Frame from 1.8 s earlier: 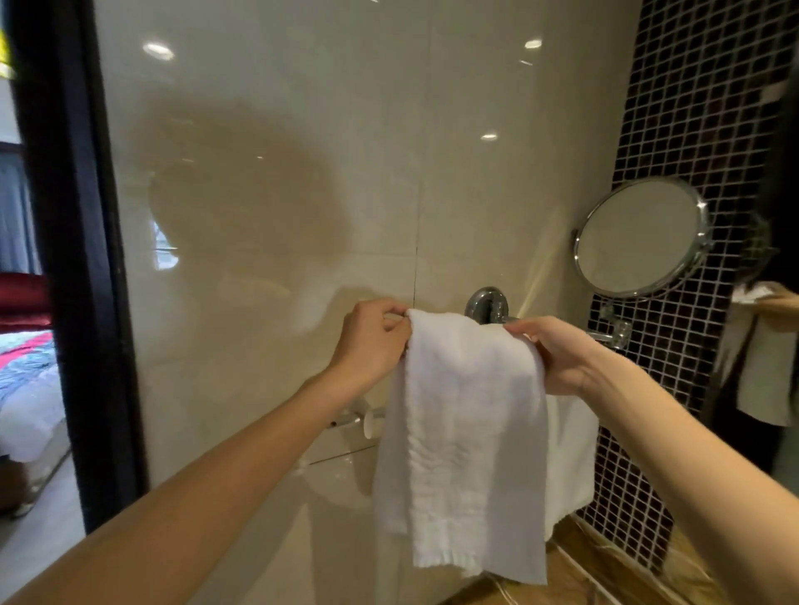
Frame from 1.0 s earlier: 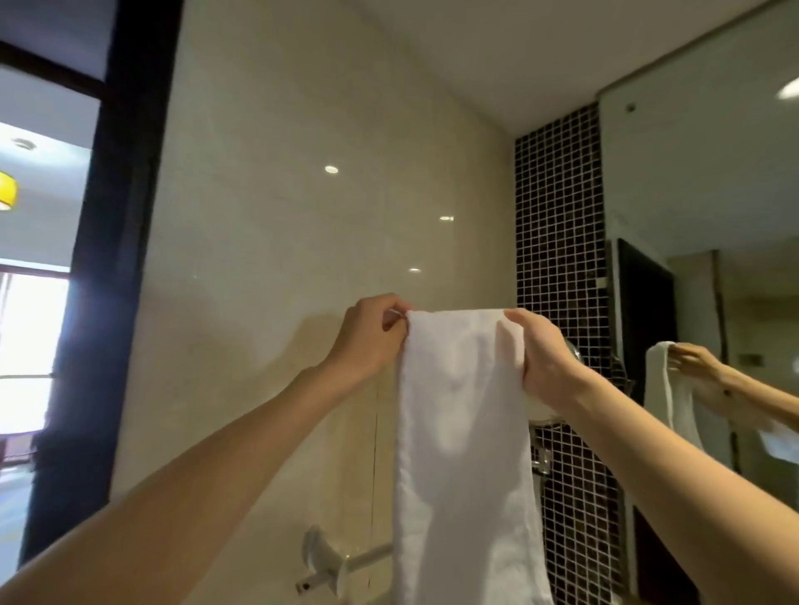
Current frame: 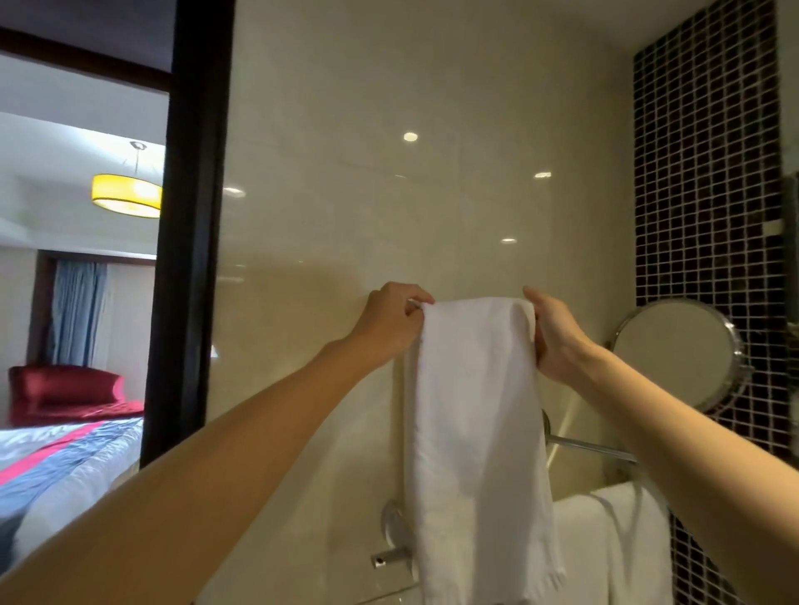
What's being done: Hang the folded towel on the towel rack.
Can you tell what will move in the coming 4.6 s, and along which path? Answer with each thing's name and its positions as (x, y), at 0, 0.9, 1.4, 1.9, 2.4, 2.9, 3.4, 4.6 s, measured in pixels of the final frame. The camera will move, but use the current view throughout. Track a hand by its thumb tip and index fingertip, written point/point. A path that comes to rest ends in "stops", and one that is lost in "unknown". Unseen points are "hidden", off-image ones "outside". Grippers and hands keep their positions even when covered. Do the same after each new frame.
folded white towel: (481, 449) (462, 531) (487, 581) outside outside outside outside outside
left hand: (412, 311)/(433, 305) (410, 428)/(423, 427) (426, 490)/(439, 486) (417, 529)/(439, 535) (422, 529)/(441, 536) (458, 532)/(435, 524) (462, 533)/(444, 528) outside
right hand: (519, 290)/(499, 306) (500, 416)/(496, 428) (513, 477)/(516, 478) (501, 509)/(514, 510) (502, 506)/(519, 503) (457, 525)/(450, 513) (461, 525)/(449, 509) (456, 547)/(456, 539)

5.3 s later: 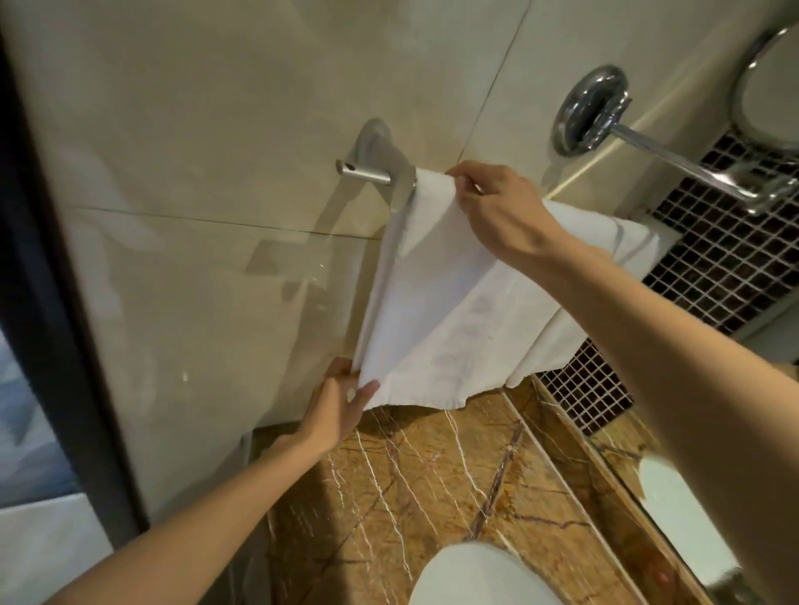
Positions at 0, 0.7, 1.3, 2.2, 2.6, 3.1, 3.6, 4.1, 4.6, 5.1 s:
folded white towel: (431, 297) (432, 299) (427, 295) (431, 297) (431, 300) (422, 297) (422, 298) (425, 306) (436, 304) (436, 318)
left hand: (374, 383)/(371, 392) (375, 411)/(371, 426) (360, 407)/(350, 390) (368, 421)/(365, 412) (366, 419)/(367, 425) (354, 410)/(351, 412) (346, 408)/(340, 412) (354, 416)/(347, 403) (383, 342)/(375, 315) (555, 200)/(561, 176)
right hand: (462, 176)/(438, 179) (454, 174)/(447, 189) (455, 168)/(448, 181) (452, 165)/(467, 206) (453, 164)/(442, 183) (459, 172)/(448, 182) (500, 208)/(500, 183) (517, 224)/(509, 179) (536, 235)/(530, 206) (554, 238)/(539, 188)

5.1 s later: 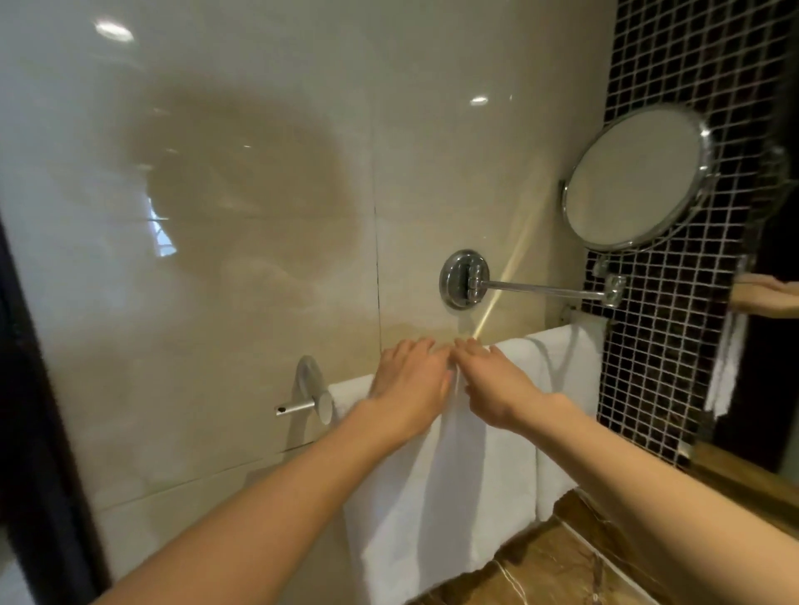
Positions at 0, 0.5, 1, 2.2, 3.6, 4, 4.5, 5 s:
folded white towel: (409, 486) (402, 483) (405, 479) (407, 470) (403, 477) (400, 484) stops
left hand: (447, 363)/(450, 340) (454, 365)/(438, 365) (459, 364)/(446, 361) (539, 348)/(534, 330) (385, 390)/(357, 385) (364, 396)/(336, 387) (373, 391)/(357, 387) (374, 522)/(380, 515)
right hand: (473, 382)/(447, 347) (493, 384)/(468, 356) (492, 387)/(468, 349) (573, 368)/(547, 326) (424, 377)/(424, 384) (412, 382)/(412, 389) (432, 390)/(415, 366) (412, 390)/(407, 377)

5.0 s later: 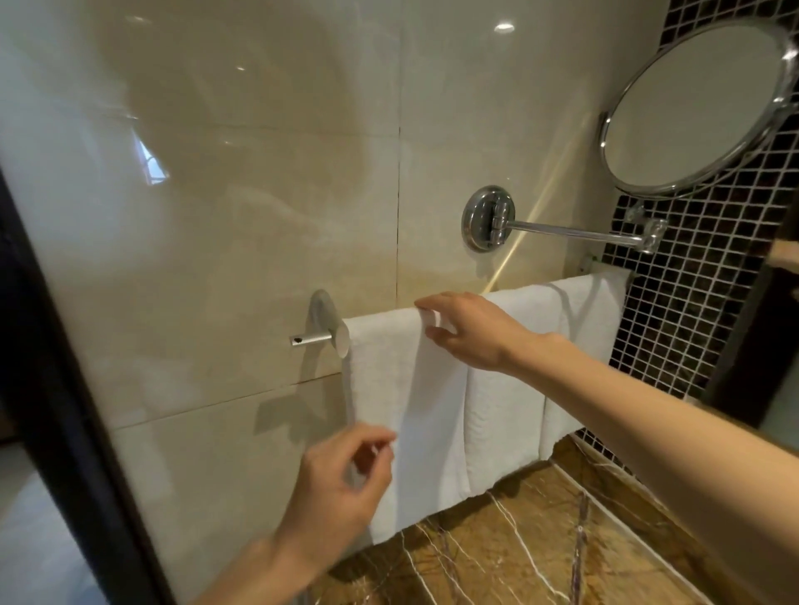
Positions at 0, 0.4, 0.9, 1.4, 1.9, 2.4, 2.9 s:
left hand: (393, 451)/(400, 444) (384, 523)/(356, 497) (375, 527)/(363, 544) (383, 540)/(362, 516) (383, 520)/(376, 529) (381, 518)/(373, 526) (374, 502)/(362, 501)
right hand: (431, 328)/(425, 316) (391, 317)/(385, 299) (390, 315)/(382, 307) (389, 315)/(378, 305) (389, 316)/(379, 304) (389, 317)/(379, 304) (390, 346)/(385, 307)

